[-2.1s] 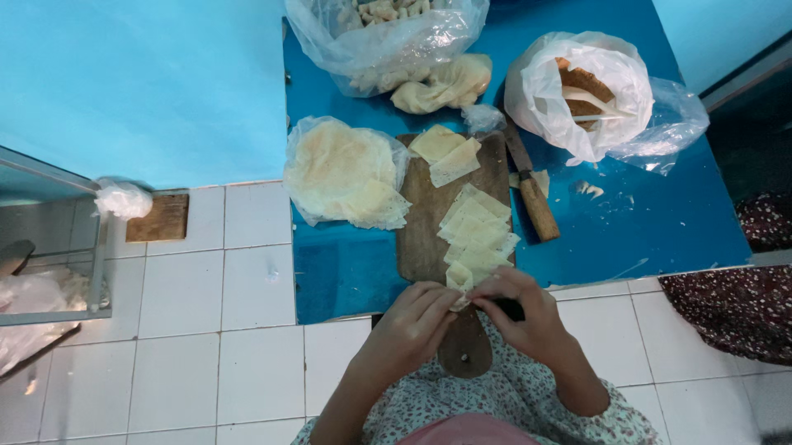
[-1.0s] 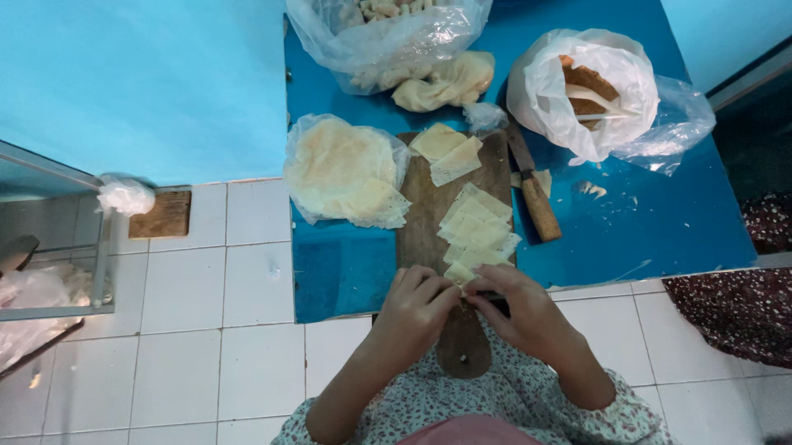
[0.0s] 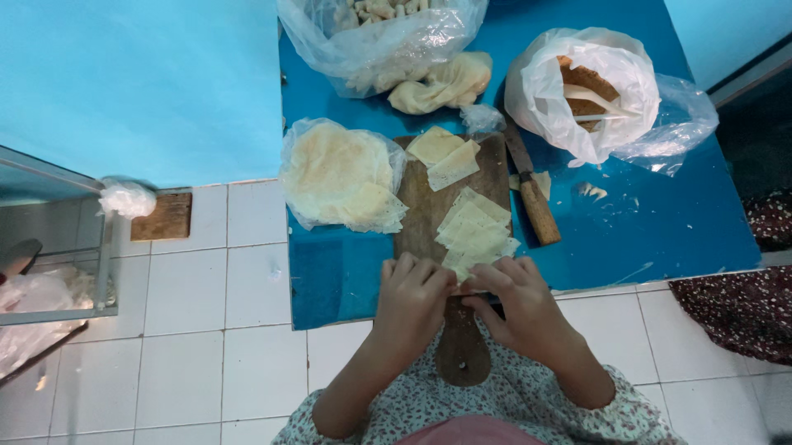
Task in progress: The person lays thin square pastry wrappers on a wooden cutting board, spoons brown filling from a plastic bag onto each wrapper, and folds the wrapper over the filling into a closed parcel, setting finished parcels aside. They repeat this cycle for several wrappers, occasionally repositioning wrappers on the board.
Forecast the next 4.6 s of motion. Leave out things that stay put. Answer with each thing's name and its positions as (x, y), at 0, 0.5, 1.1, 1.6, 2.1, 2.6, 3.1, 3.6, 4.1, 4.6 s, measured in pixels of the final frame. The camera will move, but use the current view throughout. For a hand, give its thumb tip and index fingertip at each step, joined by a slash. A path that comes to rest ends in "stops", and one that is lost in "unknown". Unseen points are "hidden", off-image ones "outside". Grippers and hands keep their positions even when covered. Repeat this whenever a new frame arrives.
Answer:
white plastic spoon: (598, 99) (598, 99) (598, 99) (598, 99) (598, 99) (588, 98) (591, 100) (603, 93) (607, 93) (625, 108)
thin square pastry wrapper: (458, 287) (459, 285) (456, 274) (466, 278) (445, 145) outside outside outside outside hidden
large clear plastic bag of rolled parcels: (382, 31) (382, 31) (382, 31) (382, 31) (382, 31) (382, 31) (382, 31) (381, 4) (387, 1) (378, 14)
left hand: (448, 286)/(452, 280) (453, 295)/(451, 288) (443, 270)/(443, 252) (452, 274)/(462, 253) (384, 20)/outside (449, 242)/(433, 207) (461, 254)/(441, 219) outside (296, 9)/outside (368, 111)/(347, 77)
right hand: (473, 301)/(475, 270) (469, 299)/(471, 258) (467, 287)/(470, 261) (466, 270)/(489, 217) (564, 205)/(611, 166) (600, 111)/(617, 74) (595, 96)/(621, 57) (624, 89)/(678, 54) (637, 89)/(693, 58) (672, 120)/(729, 93)

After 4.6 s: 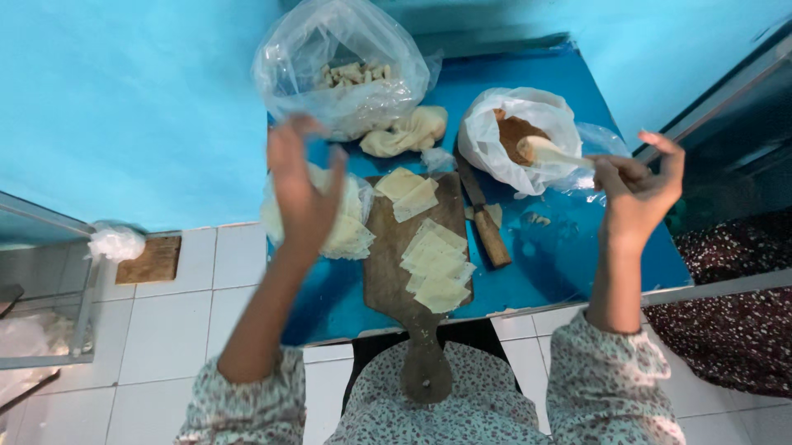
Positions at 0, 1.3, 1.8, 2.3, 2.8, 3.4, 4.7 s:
white plastic spoon: (561, 155) (473, 296) (475, 297) (494, 275) (533, 148) stops
left hand: (337, 158)/(317, 130) (423, 312)/(414, 297) (419, 306)/(418, 301) (422, 305)/(416, 298) (423, 306)/(416, 300) (433, 306)/(429, 297) (442, 320)/(442, 307)
right hand: (601, 164)/(641, 142) (514, 304)/(526, 305) (514, 309)/(526, 314) (542, 288)/(564, 301) (521, 244)/(555, 220) (463, 300)/(494, 256) (464, 320)/(474, 287)

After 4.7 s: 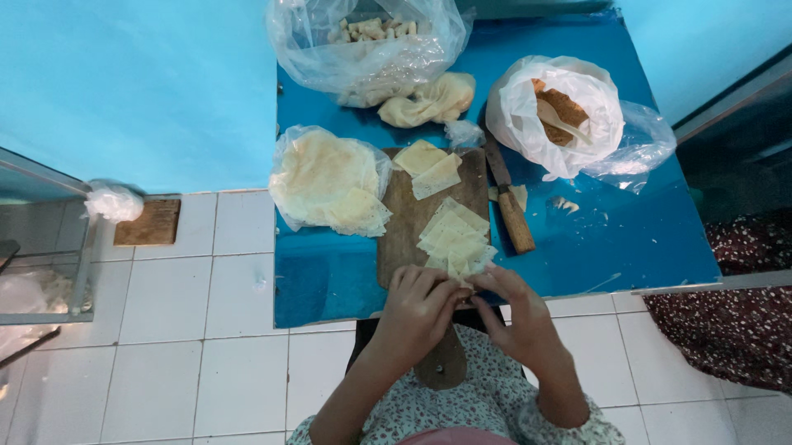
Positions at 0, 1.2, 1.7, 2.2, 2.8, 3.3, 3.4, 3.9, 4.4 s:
thin square pastry wrapper: (463, 282) (461, 279) (464, 279) (461, 277) (464, 272) (465, 271) (465, 271) (464, 265) (464, 260)
left hand: (455, 300)/(457, 287) (454, 279)/(454, 275) (458, 292)/(455, 277) (456, 281)/(456, 274) (454, 274)/(460, 267) (452, 280)/(456, 272) (452, 280)/(457, 272) (446, 271)/(451, 263) (456, 266)/(452, 259)
right hand: (476, 301)/(492, 268) (471, 277)/(484, 220) (475, 286)/(481, 263) (474, 278)/(487, 228) (479, 274)/(479, 234) (475, 278)/(500, 241) (471, 281)/(496, 248) (475, 267)/(474, 244) (470, 269)/(470, 242)

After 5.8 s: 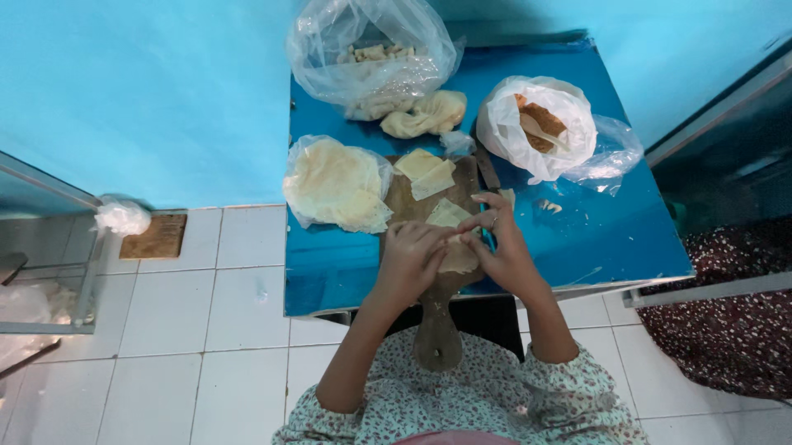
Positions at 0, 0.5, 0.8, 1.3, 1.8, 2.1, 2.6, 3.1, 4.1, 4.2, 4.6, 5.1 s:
white plastic spoon: (544, 135) (544, 135) (544, 135) (546, 138) (550, 126) (572, 136) (550, 133) (548, 133) (481, 253) (477, 257) (483, 264) (583, 138)
left hand: (444, 252)/(453, 233) (452, 252)/(447, 241) (453, 248)/(451, 240) (364, 47)/(356, 21) (405, 215)/(400, 198) (400, 252)/(393, 235) (418, 269)/(415, 252) (415, 265)/(413, 250) (430, 275)/(423, 260) (428, 273)/(421, 262) (429, 272)/(416, 263) (431, 280)/(416, 270)
right hand: (463, 236)/(474, 216) (464, 252)/(495, 227) (470, 255)/(481, 238) (556, 157)/(574, 134) (568, 133)/(579, 116) (593, 130)/(606, 120) (547, 138)/(565, 108) (566, 132)/(595, 108) (513, 266)/(534, 240) (510, 271)/(532, 245) (517, 277)/(530, 266) (607, 150)/(639, 127)

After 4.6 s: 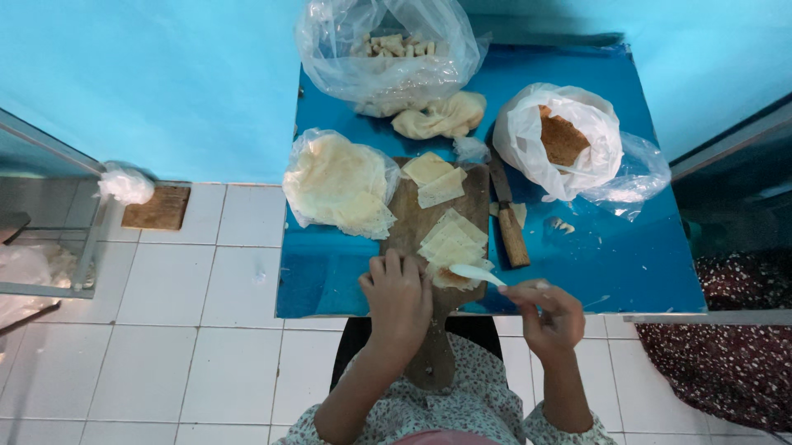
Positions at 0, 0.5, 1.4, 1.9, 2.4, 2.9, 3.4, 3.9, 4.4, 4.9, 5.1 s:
white plastic spoon: (486, 277) (609, 155) (580, 190) (471, 279) (468, 282) (590, 196) (569, 158) stops
thin square pastry wrapper: (455, 273) (455, 273) (452, 275) (441, 278) (439, 280) (442, 283) stops
left hand: (430, 277)/(417, 267) (431, 286)/(417, 274) (421, 273)/(417, 259) (418, 279)/(413, 259) (420, 279)/(415, 258) (423, 283)/(422, 265) (439, 291)/(437, 281) (439, 294)/(440, 278) (438, 297)/(443, 279) (435, 304)/(440, 288) (434, 309)/(439, 292)
right hand: (519, 291)/(535, 283) (631, 168)/(670, 149) (612, 193)/(642, 176) (501, 301)/(520, 293) (501, 301)/(511, 297) (623, 219)/(664, 219) (481, 283)/(504, 256) (472, 298)/(496, 263) (464, 298)/(497, 275) (451, 307)/(471, 292) (458, 321)/(468, 296)

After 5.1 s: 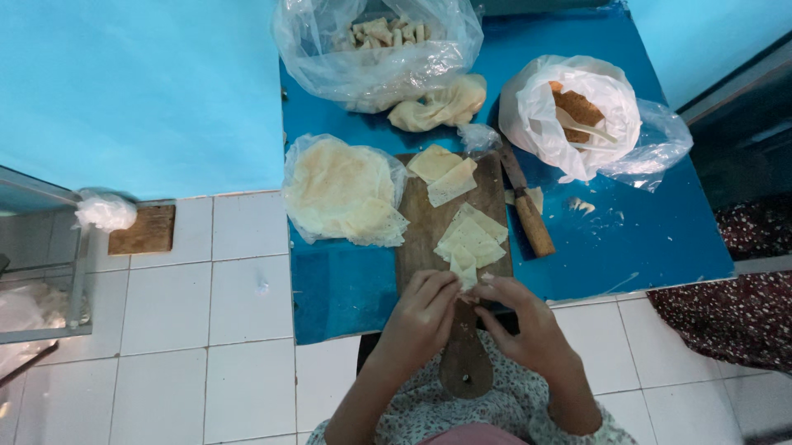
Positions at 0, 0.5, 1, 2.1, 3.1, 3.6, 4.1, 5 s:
left hand: (454, 302)/(456, 284) (447, 306)/(457, 284) (452, 289)/(455, 278) (443, 288)/(458, 277) (449, 297)/(452, 287) (444, 290)/(452, 279) (446, 292)/(446, 287) (445, 278)/(443, 261)
right hand: (479, 311)/(487, 284) (476, 292)/(490, 263) (473, 286)/(479, 246) (474, 282)/(477, 229) (473, 301)/(471, 259) (475, 286)/(471, 271) (470, 289)/(477, 261) (470, 290)/(479, 267)

